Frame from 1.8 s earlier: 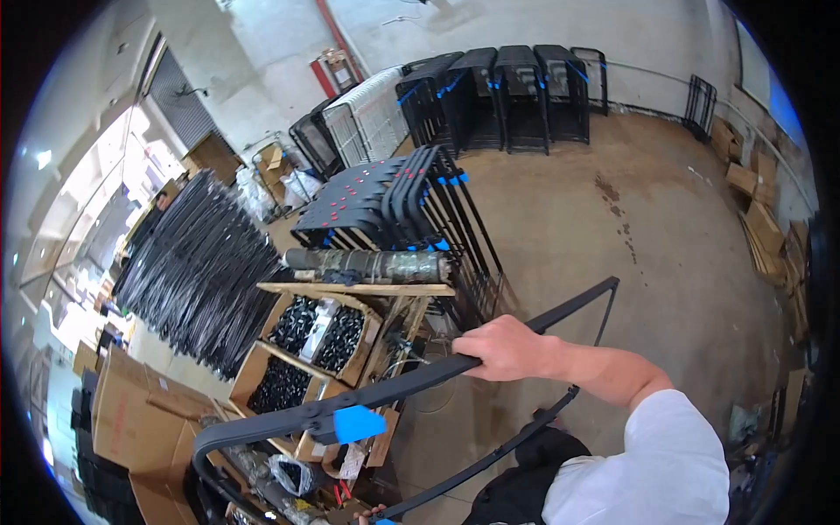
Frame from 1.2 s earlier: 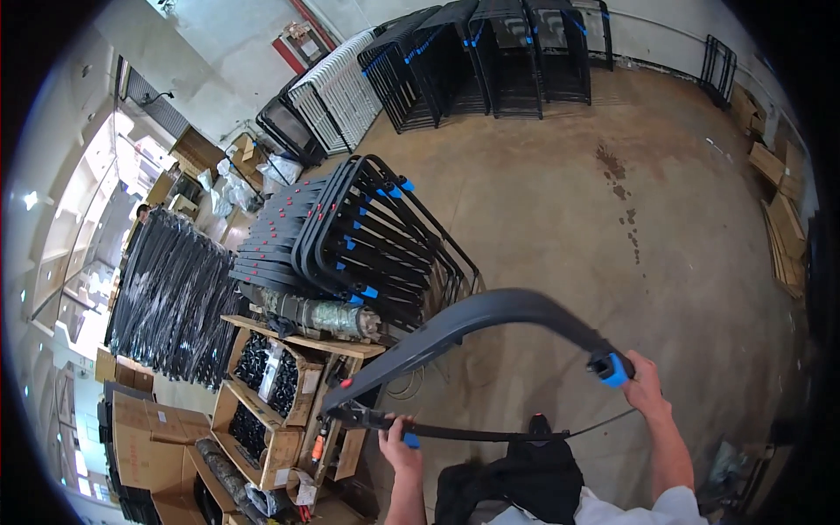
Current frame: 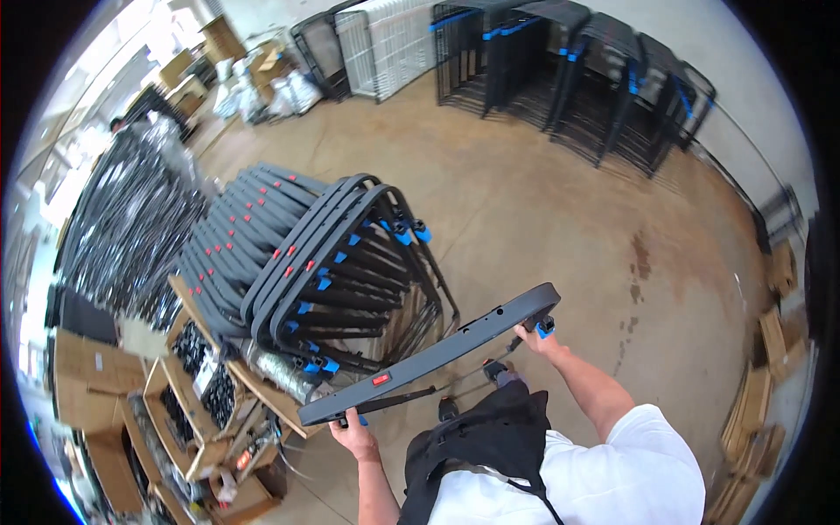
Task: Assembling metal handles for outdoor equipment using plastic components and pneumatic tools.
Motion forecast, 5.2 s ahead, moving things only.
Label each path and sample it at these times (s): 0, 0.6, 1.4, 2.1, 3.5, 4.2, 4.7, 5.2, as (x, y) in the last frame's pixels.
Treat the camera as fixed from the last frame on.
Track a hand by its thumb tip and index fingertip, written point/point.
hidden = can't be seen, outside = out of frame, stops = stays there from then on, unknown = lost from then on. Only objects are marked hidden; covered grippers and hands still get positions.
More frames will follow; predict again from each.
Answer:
black metal handle frame with blue clips: (440, 365) (420, 372) (454, 338) (569, 208) (591, 197) (503, 107) (432, 85) (401, 68)
left hand: (348, 405)/(341, 401) (368, 416)/(358, 419) (353, 416)/(341, 408) (408, 182)/(411, 191) (478, 398)/(474, 398) (427, 234)/(425, 240) (387, 173)/(387, 180) (345, 150)/(346, 155)
right hand: (515, 330)/(520, 328) (507, 251)/(498, 240) (507, 292)/(490, 274) (667, 168)/(642, 143) (627, 136)/(616, 124) (505, 41)/(498, 38) (433, 26)/(428, 23) (377, 16)/(374, 14)

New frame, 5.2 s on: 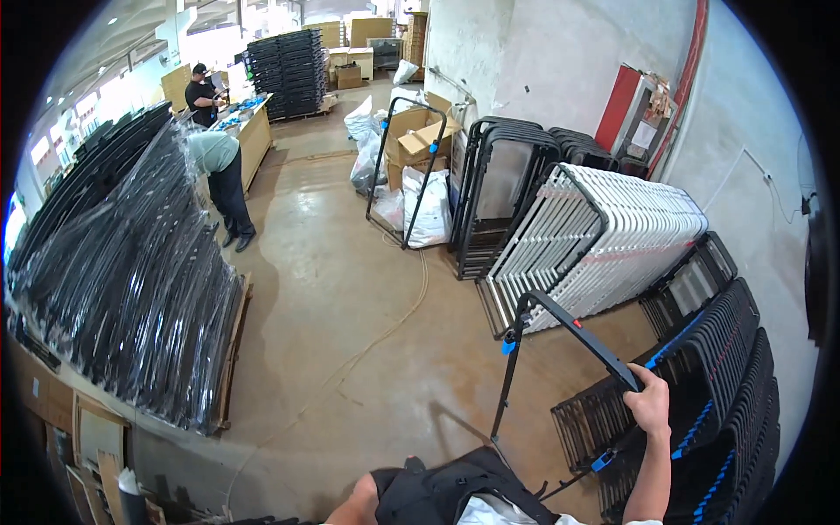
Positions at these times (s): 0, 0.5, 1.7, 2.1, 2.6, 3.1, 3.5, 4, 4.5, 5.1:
black metal handle frame with blue clips: (562, 394) (483, 294) (417, 191) (414, 185) (400, 189) stops
left hand: (374, 472)/(371, 473) (363, 417)/(359, 424) (339, 305)/(344, 312) (354, 300)/(355, 309) (379, 305)/(382, 312) (411, 360)/(413, 371) (407, 392)/(408, 397) (480, 419)/(482, 413) (447, 496)/(442, 489) outside
right hand: (633, 395)/(634, 367) (528, 228)/(522, 213) (442, 130)/(440, 123) (438, 139)/(435, 131) (389, 221)/(382, 227) (413, 256)/(415, 258) (398, 285)/(398, 289) (328, 368)/(331, 369) outside outside

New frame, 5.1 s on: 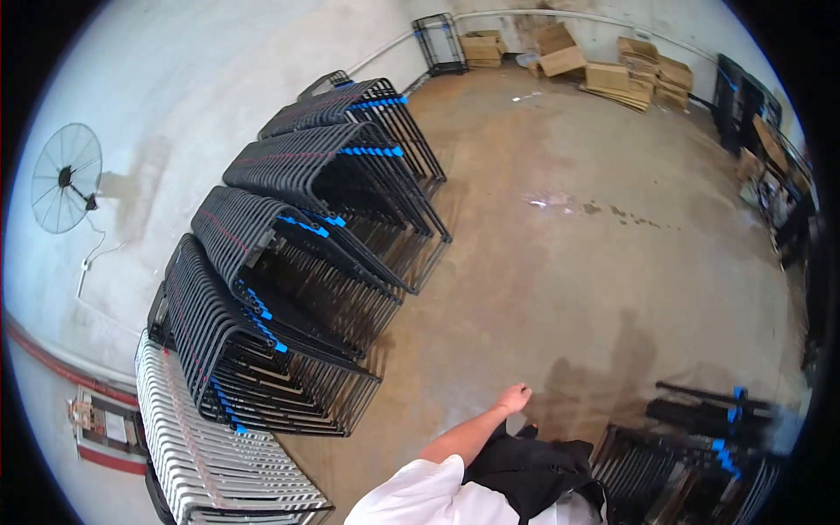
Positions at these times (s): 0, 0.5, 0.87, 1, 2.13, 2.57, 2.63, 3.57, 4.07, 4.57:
black metal handle frame with blue clips: (383, 217) (383, 217) (383, 217) (375, 207) (487, 184) (630, 170) (650, 142) hidden hidden hidden
left hand: (528, 393)/(524, 395) (445, 366)/(442, 369) (346, 238)/(344, 239) (329, 200)/(324, 199) (507, 123)/(500, 126) (630, 66)/(624, 63) (650, 38)/(640, 41) (790, 153)/(790, 158) unknown
right hand: (598, 493)/(597, 496) (642, 350)/(639, 350) (624, 342)/(621, 342) (615, 369)/(615, 372) (584, 311)/(581, 314) (635, 317)/(630, 328) (645, 308)/(639, 323) unknown

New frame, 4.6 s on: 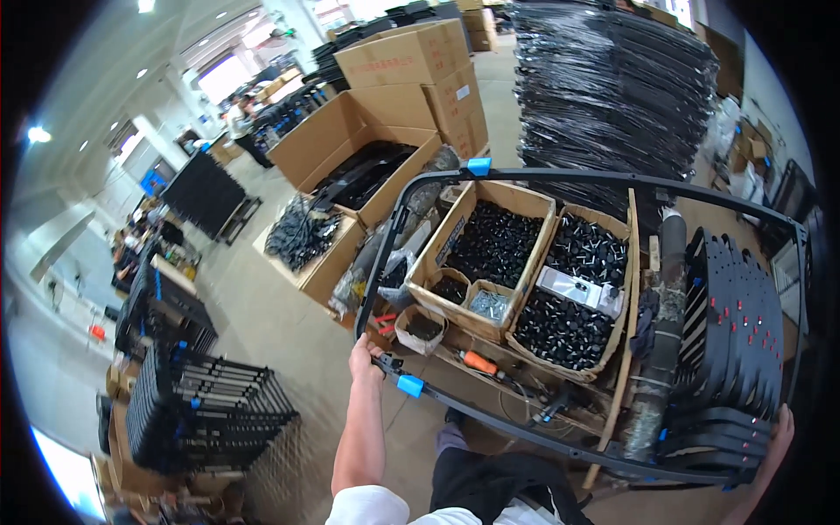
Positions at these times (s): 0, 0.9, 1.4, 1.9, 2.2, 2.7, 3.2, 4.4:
black metal handle frame with blue clips: (584, 315) (507, 296) (518, 303) (531, 314) (534, 321) (524, 317) (520, 328) (537, 313)
black pneumatic screwdriver with air hose: (558, 400) (558, 400) (558, 400) (558, 400) (558, 400) (558, 400) (558, 400) (627, 478)
left hand: (364, 332)/(368, 335) (356, 286)/(349, 281) (358, 287)/(357, 278) (344, 289)/(345, 283) (349, 286)/(344, 284) (338, 285)/(333, 281) (325, 277)/(320, 276) (646, 427)/(651, 431)
right hand: (784, 411)/(783, 406) (712, 424)/(701, 439) (705, 424)/(696, 437) (656, 420)/(657, 429) (631, 428)/(632, 435) (642, 401)/(647, 405) (571, 422)/(574, 422) (599, 494)/(602, 496)

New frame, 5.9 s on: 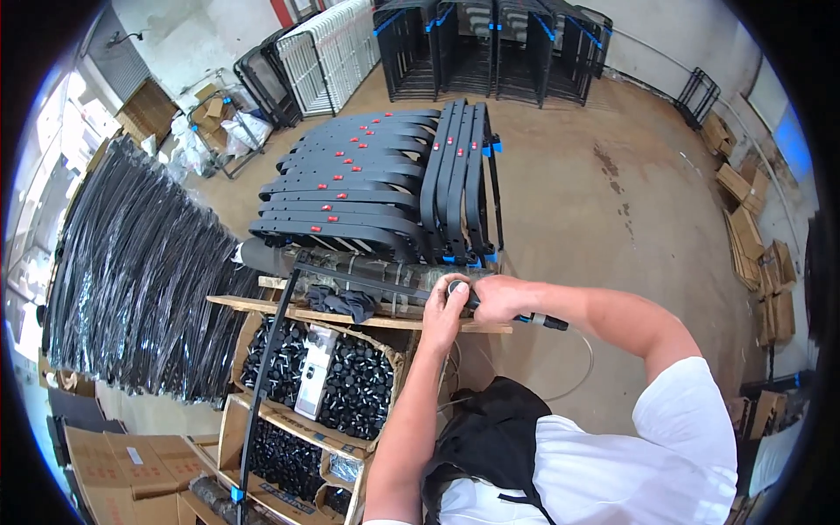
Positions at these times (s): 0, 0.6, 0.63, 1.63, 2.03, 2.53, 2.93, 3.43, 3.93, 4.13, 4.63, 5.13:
black pneumatic screwdriver with air hose: (483, 301) (486, 295) (481, 293) (282, 247) (290, 242) (290, 242) (281, 242) (276, 241) (369, 357) (382, 377) (423, 446) (426, 452)
left hand: (462, 287)/(468, 283) (469, 272)/(474, 270) (465, 272)/(470, 269) (251, 233)/(261, 234) (259, 229)/(270, 229) (264, 224)/(273, 224) (261, 239)/(257, 242) (350, 348)/(355, 344) (354, 387)/(354, 382) (367, 405)/(377, 403) (385, 442)/(418, 451) (404, 446)/(419, 450)
right hand: (484, 316)/(492, 314) (487, 316)/(491, 309) (483, 315)/(487, 309) (271, 256)/(284, 253) (278, 255)/(293, 251) (281, 254)/(292, 252) (287, 246)/(290, 248) (294, 250)/(297, 243) (380, 377)/(382, 368) (391, 400)/(396, 390) (434, 460)/(420, 437) (438, 462)/(420, 445)

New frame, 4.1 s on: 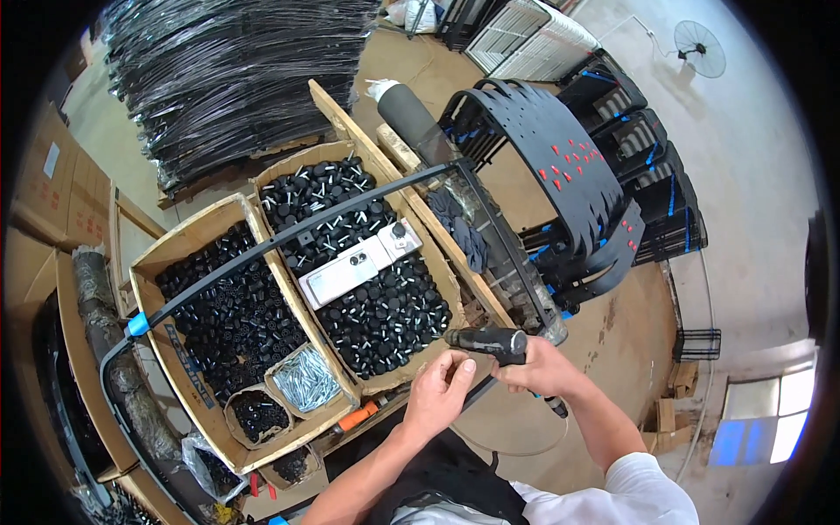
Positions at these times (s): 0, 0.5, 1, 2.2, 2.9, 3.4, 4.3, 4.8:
black pneumatic screwdriver with air hose: (501, 346) (454, 431) (442, 437) (402, 434) (307, 420) (296, 215) (283, 218) (305, 204)
left hand: (470, 364)/(466, 365) (431, 406)/(447, 432) (438, 419)/(438, 430) (404, 433)/(400, 422) (292, 396)/(303, 389) (273, 169)/(287, 179) (265, 175)/(278, 181) (283, 163)/(292, 167)
right hand: (499, 375)/(498, 367) (465, 451)/(464, 421) (452, 453)/(451, 427) (426, 455)/(416, 423) (334, 443)/(325, 416) (284, 231)/(309, 245) (270, 228)/(300, 247) (302, 226)/(306, 226)

